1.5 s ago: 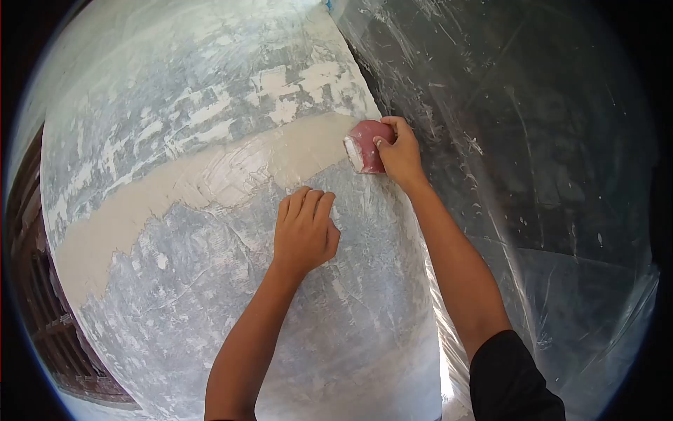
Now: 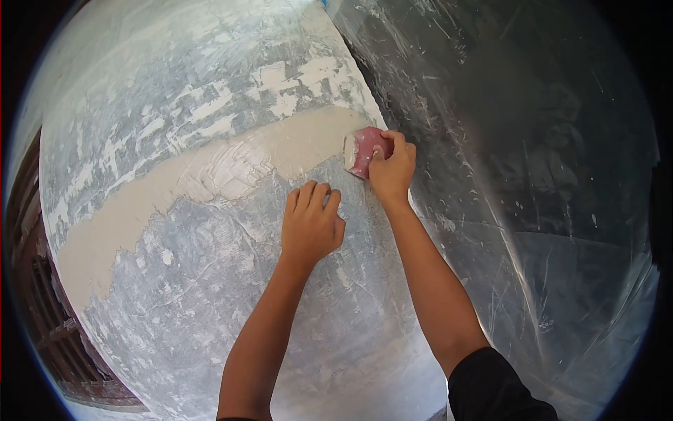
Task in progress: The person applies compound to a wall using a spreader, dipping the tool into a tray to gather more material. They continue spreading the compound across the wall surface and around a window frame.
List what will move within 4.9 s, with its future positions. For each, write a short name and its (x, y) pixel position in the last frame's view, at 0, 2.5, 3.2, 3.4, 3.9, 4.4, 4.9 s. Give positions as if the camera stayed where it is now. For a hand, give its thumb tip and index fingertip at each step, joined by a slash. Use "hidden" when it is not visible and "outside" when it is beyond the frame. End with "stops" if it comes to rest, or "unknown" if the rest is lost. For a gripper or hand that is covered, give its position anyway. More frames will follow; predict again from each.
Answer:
red plastic spreader: (367, 152) (396, 148) (364, 142) (389, 152) (389, 154) (416, 198) (447, 260)
right hand: (376, 151)/(384, 134) (405, 154)/(417, 135) (376, 145)/(381, 125) (401, 156)/(411, 137) (405, 164)/(415, 146) (432, 199)/(435, 181) (464, 258)/(462, 249)

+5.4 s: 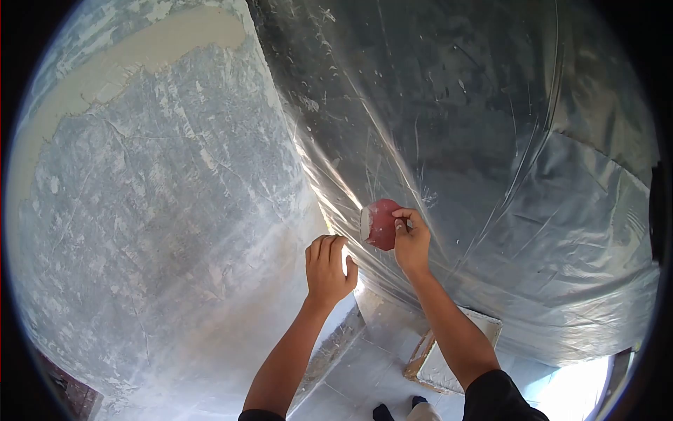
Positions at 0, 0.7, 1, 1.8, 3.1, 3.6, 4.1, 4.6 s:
red plastic spreader: (382, 224) (458, 331) (453, 357) (450, 371) (443, 372) (447, 372) (452, 356) (442, 304)
left hand: (347, 259)/(347, 239) (430, 361)/(429, 350) (428, 382)/(426, 372) (427, 381)/(425, 383) (425, 381)/(425, 382) (423, 381)/(425, 382) (417, 374)/(412, 370) (402, 330)/(395, 313)
right hand: (398, 220)/(395, 214) (468, 328)/(466, 323) (463, 356)/(460, 350) (457, 370)/(453, 363) (448, 369)/(443, 362) (450, 368)/(443, 361) (457, 352)/(451, 344) (452, 301)/(447, 292)

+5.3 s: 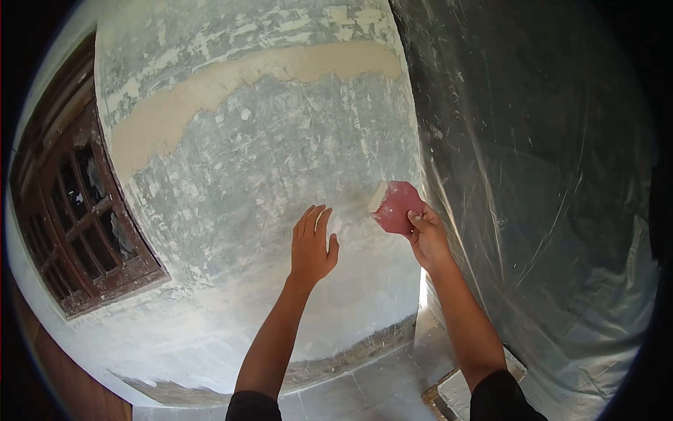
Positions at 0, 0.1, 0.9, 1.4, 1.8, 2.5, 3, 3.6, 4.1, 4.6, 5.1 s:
red plastic spreader: (396, 206) (382, 193) (234, 156) (144, 186) (120, 201) (138, 199) (129, 212) (116, 155) (113, 178) (113, 155) (128, 168)
left hand: (330, 236)/(330, 209) (318, 227)/(317, 199) (195, 196)/(187, 174) (136, 214)/(124, 194) (125, 212)/(118, 191) (132, 208)/(122, 187) stops
right hand: (410, 211)/(405, 199) (395, 198)/(389, 186) (244, 156)/(240, 147) (149, 190)/(147, 180) (134, 209)/(120, 198) (142, 217)/(135, 203) (141, 218)/(122, 203) (118, 150)/(106, 135) (114, 169)/(102, 157) (114, 156)/(105, 137) (131, 164)/(124, 145)

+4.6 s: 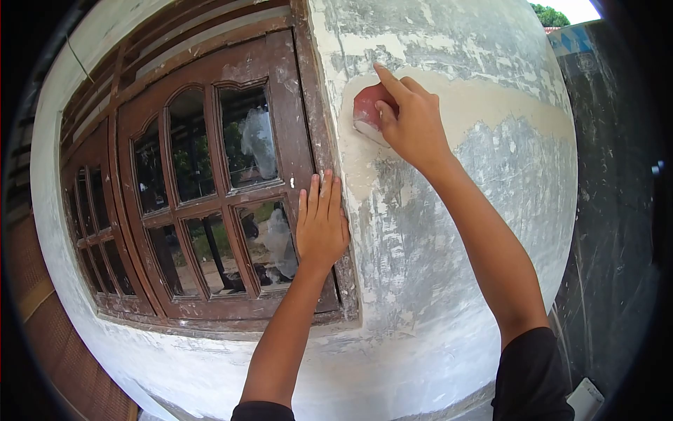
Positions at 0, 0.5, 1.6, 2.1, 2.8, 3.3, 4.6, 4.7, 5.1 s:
red plastic spreader: (374, 112) (381, 147) (419, 129) (361, 167) (358, 159) (412, 159) (385, 144) (377, 157) (426, 164)
right hand: (376, 114)/(370, 77) (390, 143)/(391, 108) (419, 127)/(432, 99) (365, 166)/(371, 131) (369, 154)/(377, 121) (420, 155)/(440, 128) (393, 142)/(411, 111) (385, 153)/(397, 124) (430, 158)/(451, 138)

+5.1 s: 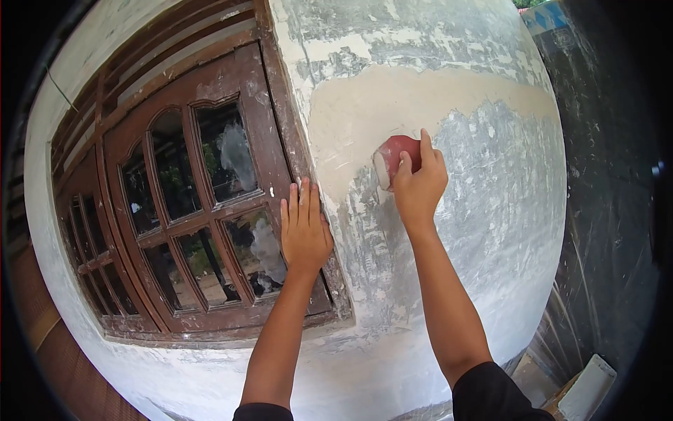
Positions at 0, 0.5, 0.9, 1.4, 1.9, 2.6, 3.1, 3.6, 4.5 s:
red plastic spreader: (399, 160) (334, 165) (363, 171) (362, 165) (375, 165) (376, 152) (372, 158) (365, 169) (409, 189)
right hand: (402, 153)/(422, 131) (348, 162)/(359, 127) (371, 166)/(387, 138) (368, 162)/(388, 132) (383, 161)/(403, 138) (385, 146)/(405, 123) (379, 154)/(398, 126) (367, 167)/(379, 137) (422, 182)/(436, 157)

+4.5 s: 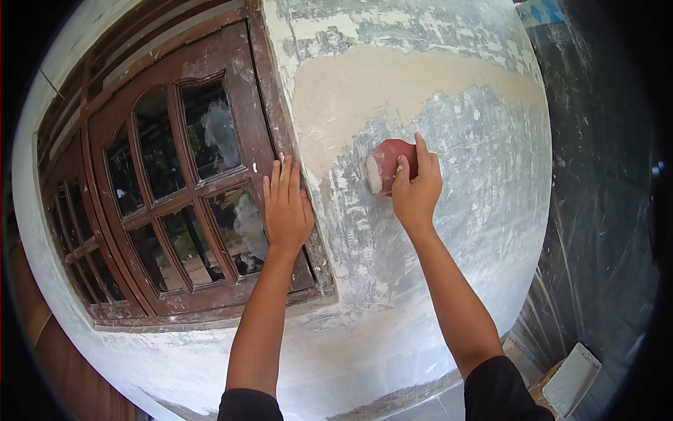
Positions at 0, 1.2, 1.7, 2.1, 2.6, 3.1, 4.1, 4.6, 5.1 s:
red plastic spreader: (391, 165) (547, 275) (582, 340) (587, 374) (579, 390) (565, 387) (555, 384) (554, 388) (561, 387)
left hand: (299, 191)/(293, 162) (519, 299)/(519, 281) (552, 347)/(556, 338) (557, 380)/(560, 374) (542, 403)/(540, 401) (544, 389)/(538, 399) stops
right hand: (404, 159)/(419, 135) (558, 279)/(562, 264) (589, 347)/(593, 337) (592, 380)/(595, 374) (583, 393)/(584, 389) (567, 392)/(569, 384) (558, 384)/(557, 379) (559, 385)/(557, 380) (568, 384)/(566, 380)

